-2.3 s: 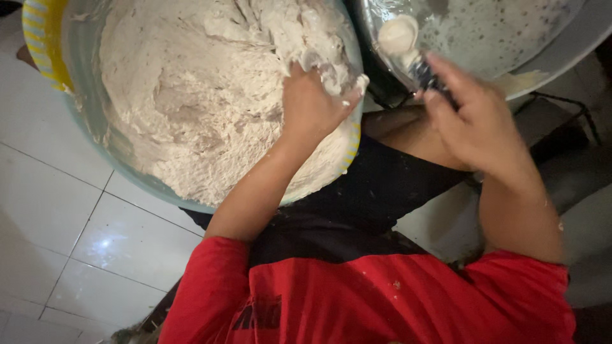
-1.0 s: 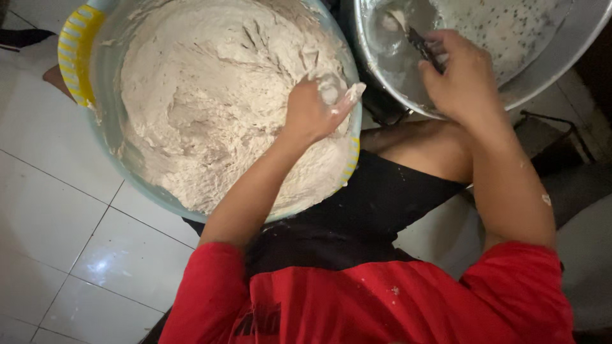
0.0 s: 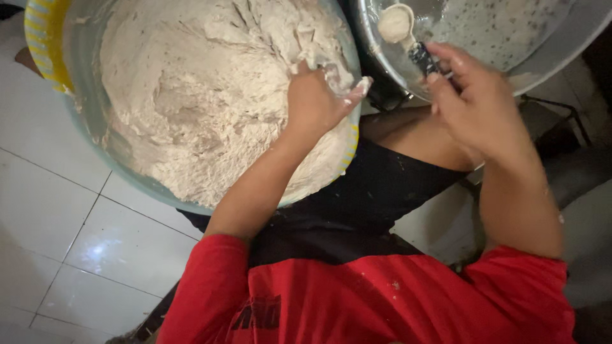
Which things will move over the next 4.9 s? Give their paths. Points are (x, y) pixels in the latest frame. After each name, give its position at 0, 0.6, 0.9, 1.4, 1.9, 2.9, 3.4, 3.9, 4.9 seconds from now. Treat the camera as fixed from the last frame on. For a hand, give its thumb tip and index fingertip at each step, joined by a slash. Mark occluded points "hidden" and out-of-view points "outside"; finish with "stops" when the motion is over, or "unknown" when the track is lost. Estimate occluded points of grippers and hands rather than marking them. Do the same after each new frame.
metal scoop spoon with black handle: (413, 49) (369, 100) (408, 68) (391, 83) (395, 70) (371, 93) (442, 36) (371, 95) (372, 100)
left hand: (363, 82)/(333, 75) (360, 85)/(351, 71) (366, 88)/(341, 73) (368, 80)/(350, 73) (332, 38)/(295, 18) (361, 83)/(349, 70) (356, 73)/(344, 63) (361, 85)/(351, 68) (362, 87)/(354, 78)
right hand: (435, 82)/(429, 49) (391, 125)/(382, 93) (429, 99)/(422, 66) (415, 115)/(407, 83) (415, 95)/(404, 67) (394, 117)/(383, 92) (452, 63)/(451, 30) (393, 122)/(380, 90) (391, 126)/(380, 98)

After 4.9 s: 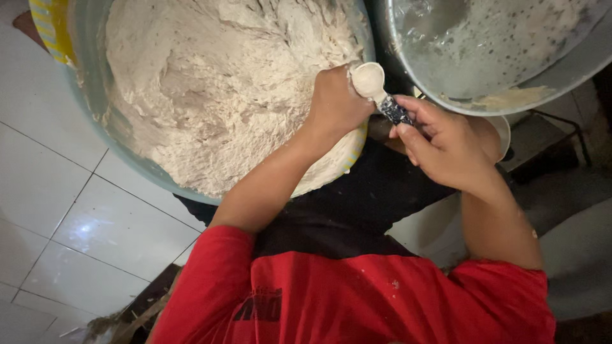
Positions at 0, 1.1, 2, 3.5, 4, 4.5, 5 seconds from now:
metal scoop spoon with black handle: (384, 101) (495, 10) (390, 98) (426, 78) (410, 81) (486, 8) (390, 90)
left hand: (374, 87)/(367, 77) (305, 0)/(268, 5) (372, 88)/(357, 66) (376, 79)/(364, 67) (359, 80)/(338, 47) (373, 65)/(363, 55) (378, 78)/(370, 66)
right hand: (402, 129)/(393, 99) (492, 44)/(507, 11) (412, 118)/(404, 90) (442, 104)/(443, 71) (427, 109)/(421, 76) (479, 43)/(495, 17) (408, 117)/(406, 88)

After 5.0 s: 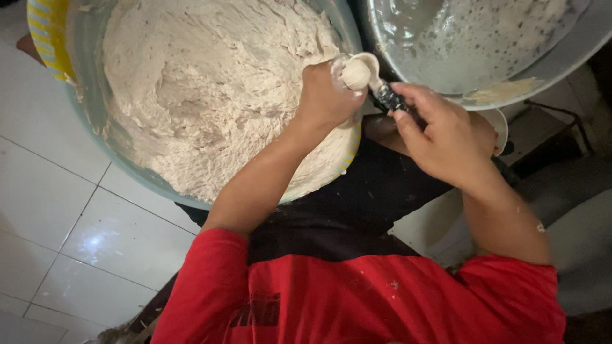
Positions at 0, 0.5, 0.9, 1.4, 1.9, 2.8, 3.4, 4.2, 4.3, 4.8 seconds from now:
metal scoop spoon with black handle: (381, 90) (438, 43) (385, 97) (402, 81) (459, 6) (422, 63) (383, 92) (399, 86) (382, 95) (433, 34)
left hand: (369, 79)/(360, 67) (369, 85)/(352, 77) (366, 90)/(354, 74) (347, 126)/(325, 101) (350, 60)/(324, 44) (368, 77)/(340, 71) (372, 81)/(362, 70) (369, 83)/(356, 71) (370, 87)/(359, 72) (332, 62)/(287, 66)
right hand: (399, 116)/(396, 87) (449, 69)/(453, 37) (406, 124)/(403, 90) (421, 107)/(412, 76) (456, 37)/(469, 1) (430, 90)/(432, 56) (401, 116)/(394, 82) (415, 112)/(414, 76) (399, 120)/(396, 85) (438, 67)/(442, 29)

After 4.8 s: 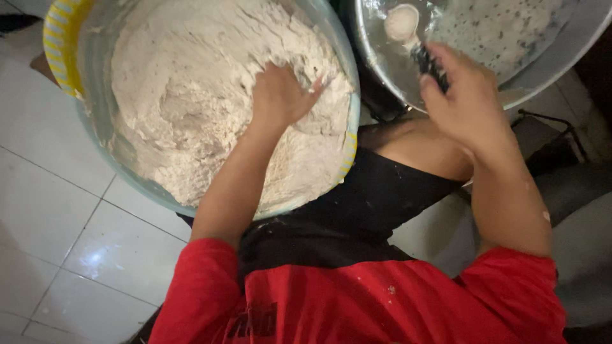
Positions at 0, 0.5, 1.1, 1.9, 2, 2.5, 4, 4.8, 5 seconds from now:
metal scoop spoon with black handle: (418, 51) (447, 38) (370, 111) (372, 102) (367, 109) (425, 59) (432, 53) (427, 49) (403, 86)
left hand: (326, 78)/(284, 83) (355, 88)/(345, 79) (362, 103)/(351, 87) (362, 96)/(350, 86) (360, 98)/(349, 89) (359, 98)/(343, 91) (356, 85)/(344, 81) stops
right hand: (425, 80)/(426, 46) (434, 73)/(450, 41) (391, 132)/(379, 104) (390, 126)/(384, 95) (386, 130)/(377, 102) (433, 84)/(436, 52) (437, 85)/(433, 64) (438, 73)/(438, 46) (422, 109)/(416, 81)

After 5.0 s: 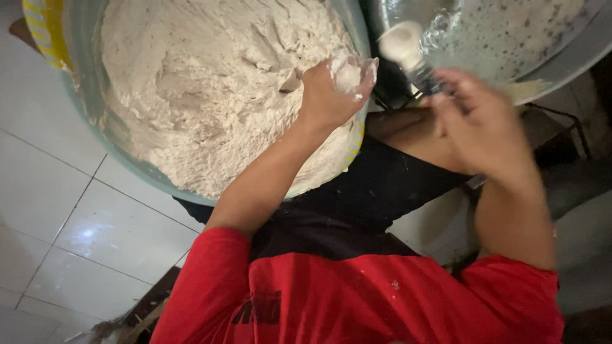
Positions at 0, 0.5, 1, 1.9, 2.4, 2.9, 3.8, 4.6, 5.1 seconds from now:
metal scoop spoon with black handle: (420, 73) (403, 75) (412, 78) (456, 42) (389, 101) (440, 73) (463, 8) (386, 99) (383, 100)
left hand: (368, 72)/(354, 63) (366, 85)/(340, 69) (371, 75)/(355, 66) (368, 81)/(357, 71) (373, 93)/(354, 78) (368, 86)/(355, 79) (358, 104)/(334, 99) (370, 86)/(362, 72) (293, 70)/(246, 62)
right hand: (438, 99)/(434, 68) (428, 101)/(416, 78) (436, 104)/(430, 74) (459, 78)/(457, 50) (416, 120)/(402, 100) (447, 99)/(443, 76) (480, 43)/(490, 19) (402, 123)/(401, 91) (396, 125)/(387, 96)

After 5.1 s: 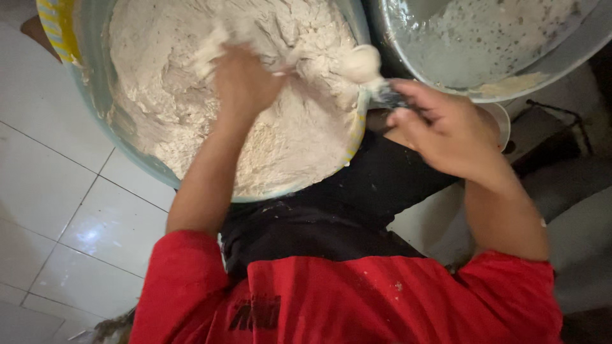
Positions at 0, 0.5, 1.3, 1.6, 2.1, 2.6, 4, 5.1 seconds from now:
metal scoop spoon with black handle: (381, 90) (462, 12) (410, 70) (456, 31) (382, 84) (463, 24) outside (453, 25)
left hand: (293, 65)/(246, 57) (339, 92)/(327, 83) (369, 71)/(339, 59) (368, 61)/(352, 54) (370, 79)/(358, 61) (370, 64)/(354, 57) (337, 66)/(318, 63) (373, 65)/(350, 47)
right hand: (394, 115)/(384, 87) (472, 43)/(484, 9) (431, 97)/(423, 71) (460, 58)/(464, 30) (402, 107)/(394, 79) (465, 60)/(468, 33) (470, 15)/outside (461, 48)/(469, 22)

